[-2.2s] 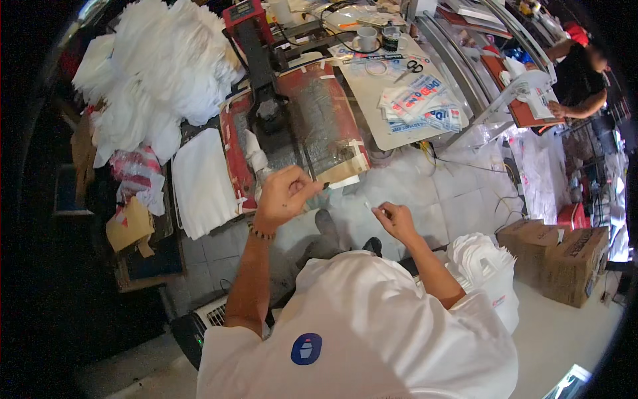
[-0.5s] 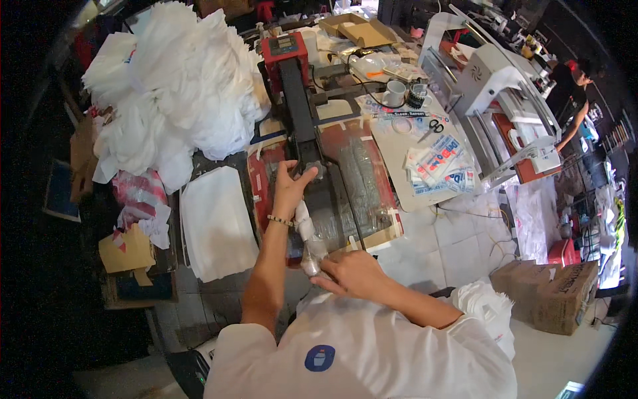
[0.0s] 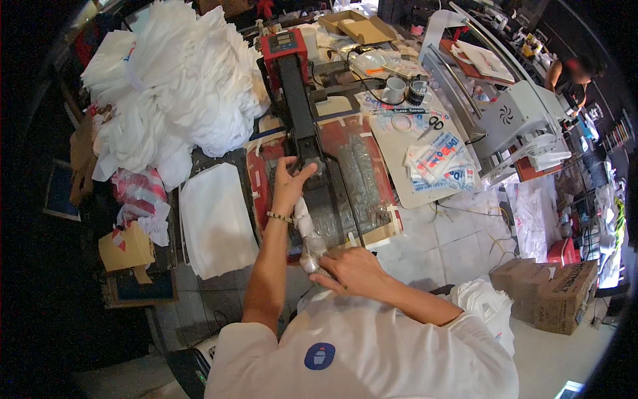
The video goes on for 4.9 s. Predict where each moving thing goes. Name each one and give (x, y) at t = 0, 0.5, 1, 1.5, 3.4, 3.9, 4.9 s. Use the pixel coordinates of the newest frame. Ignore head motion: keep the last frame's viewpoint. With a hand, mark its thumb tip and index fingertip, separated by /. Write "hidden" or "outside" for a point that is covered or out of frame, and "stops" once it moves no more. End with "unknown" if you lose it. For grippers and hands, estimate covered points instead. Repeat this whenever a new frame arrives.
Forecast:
heat press upper platen with handle: (323, 187) (322, 186) (324, 185) (327, 186) (285, 85) (260, 69) (260, 69)
white tote bag: hidden hidden hidden hidden (327, 196) (325, 193) (518, 333)
clear logo transfer film: hidden hidden hidden hidden (329, 193) (345, 228) hidden
left hand: (315, 163)/(297, 159) (315, 163)/(296, 157) (315, 163)/(297, 159) (317, 159)/(298, 155) (294, 189)/(289, 186) (365, 269)/(363, 267) (312, 281)/(313, 277)
right hand: (316, 277)/(332, 267) (316, 276)/(330, 265) (316, 277)/(331, 265) (315, 273)/(334, 265) (438, 4)/(443, 28) (404, 216)/(392, 222) (498, 342)/(508, 349)

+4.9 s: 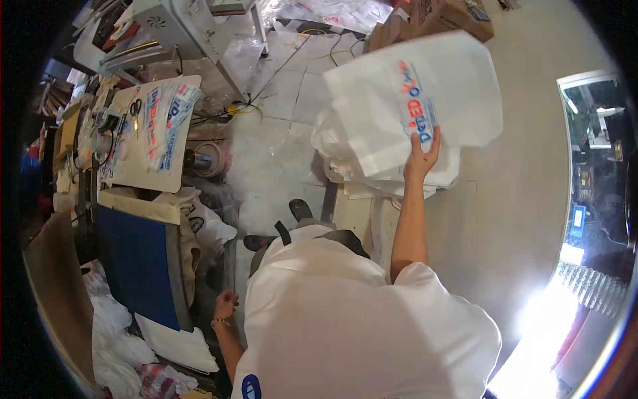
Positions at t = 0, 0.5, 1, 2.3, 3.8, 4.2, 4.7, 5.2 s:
white tote bag: (414, 102) (418, 137) hidden hidden (394, 138) stops
white tote bag: (177, 344) (177, 344) (177, 344) (147, 355) (111, 307) (146, 262) (136, 273) (136, 273)
clear logo transfer film: hidden hidden hidden (116, 133) (105, 307) (143, 255) (127, 275) (127, 275)
clear logo transfer film: hidden hidden hidden (134, 103) (152, 241) (151, 198) (207, 144) (227, 187)
left hand: (235, 294)/(235, 289) (227, 288)/(224, 283) (184, 357)/(185, 356) (162, 395)/(157, 395) (88, 298)/(86, 288) (147, 261)/(134, 257) (87, 292)/(75, 285) (59, 250)/(57, 243)
right hand: (410, 131)/(433, 121) (405, 153)/(421, 159) (199, 121)/(193, 112) (133, 92)/(137, 86) (148, 217)/(146, 195) (145, 168)/(149, 165) (208, 117)/(211, 114) (229, 163)/(234, 162)

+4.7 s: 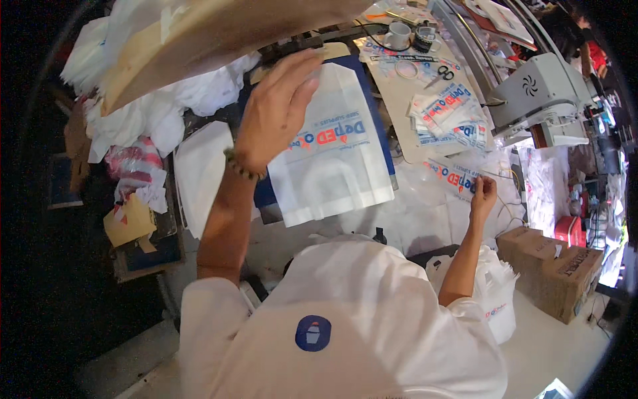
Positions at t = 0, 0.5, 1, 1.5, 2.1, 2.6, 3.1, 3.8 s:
heat press upper platen with handle: (224, 35) (224, 35) (224, 35) (308, 93) (385, 161) (379, 180) stops
clear logo transfer film: (454, 178) (418, 203) (416, 215) (436, 198) (471, 200) (477, 250) (467, 268) (468, 251)
left hand: (316, 88)/(316, 61) (388, 44)/(382, 32) (329, 147)/(326, 126) unknown
right hand: (478, 175)/(479, 175) (440, 200)/(440, 203) (431, 208)/(432, 209) (466, 189)/(467, 190) (490, 192)/(490, 189) (480, 231)/(479, 221) (484, 255)/(491, 232) (491, 240)/(495, 229)

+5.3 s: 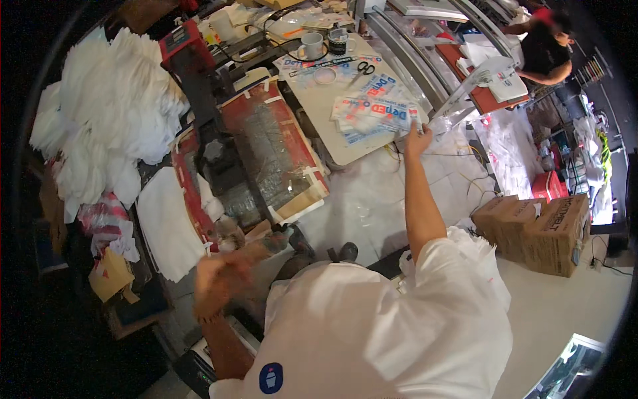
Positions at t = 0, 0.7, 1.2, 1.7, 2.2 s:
heat press upper platen with handle: (249, 165) (227, 175) stops
clear logo transfer film: (382, 112) (334, 116) stops
left hand: (243, 267)/(243, 254) (214, 146)/(206, 146) (217, 148)/(203, 148) stops
right hand: (412, 117)/(418, 123) (243, 250)/(255, 244) (240, 245)/(249, 236) (241, 245)/(248, 236) (239, 249)/(251, 241)

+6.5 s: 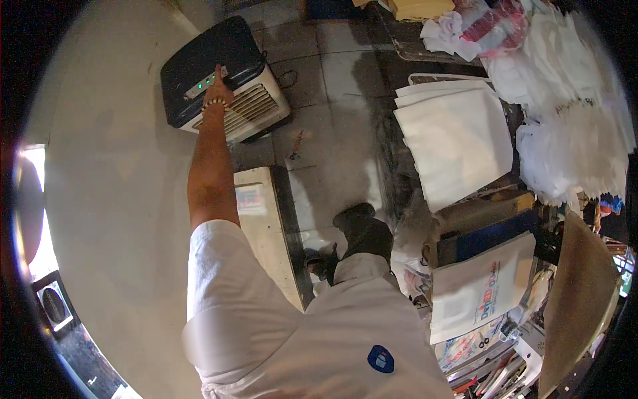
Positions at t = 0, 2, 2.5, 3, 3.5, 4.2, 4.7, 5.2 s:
white tote bag: (482, 287) (482, 287) (481, 284) (479, 281) (486, 280) (435, 393) (276, 390) (268, 370)
clear logo transfer film: (488, 291) (488, 291) (488, 291) (490, 293) (484, 306) hidden hidden hidden
left hand: (228, 88)/(216, 63) (442, 204)/(441, 199) (490, 241)/(502, 236) (490, 256)/(493, 256) (458, 307)/(458, 306) (389, 279)/(396, 280) (392, 307)/(396, 309) (419, 302)/(422, 300)

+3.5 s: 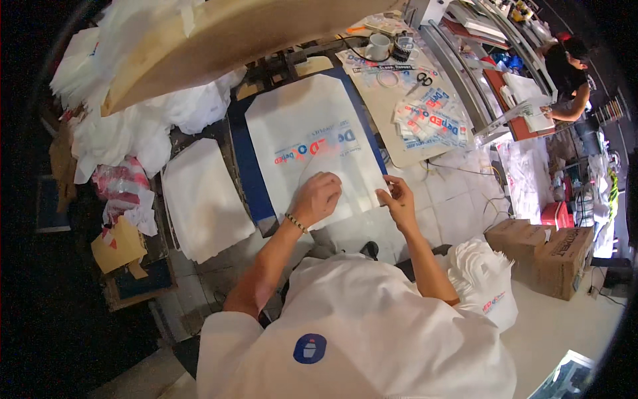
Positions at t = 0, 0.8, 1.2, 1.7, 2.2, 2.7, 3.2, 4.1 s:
white tote bag: (314, 150) (472, 178) (499, 310) (483, 311) hidden hidden hidden (501, 280)
white tote bag: (205, 199) (205, 199) (205, 199) (205, 199) (205, 199) (207, 203) (205, 225) (308, 165)
clear logo transfer film: (433, 119) (433, 119) (433, 119) (433, 119) (433, 119) (426, 125) (432, 113) (314, 138)
left hand: (338, 189)/(336, 191) (338, 246)/(342, 236) (364, 243)/(370, 233) (342, 230)/(343, 223) (196, 203)/(177, 210) (176, 222)/(171, 224) (150, 269)/(143, 255) (260, 161)/(251, 157)
right hand: (380, 192)/(384, 179) (478, 214)/(496, 198) (491, 317)/(494, 329) (473, 311)/(478, 330) (426, 135)/(434, 120) (428, 131)/(429, 121) (437, 115)/(439, 115) (312, 151)/(304, 140)

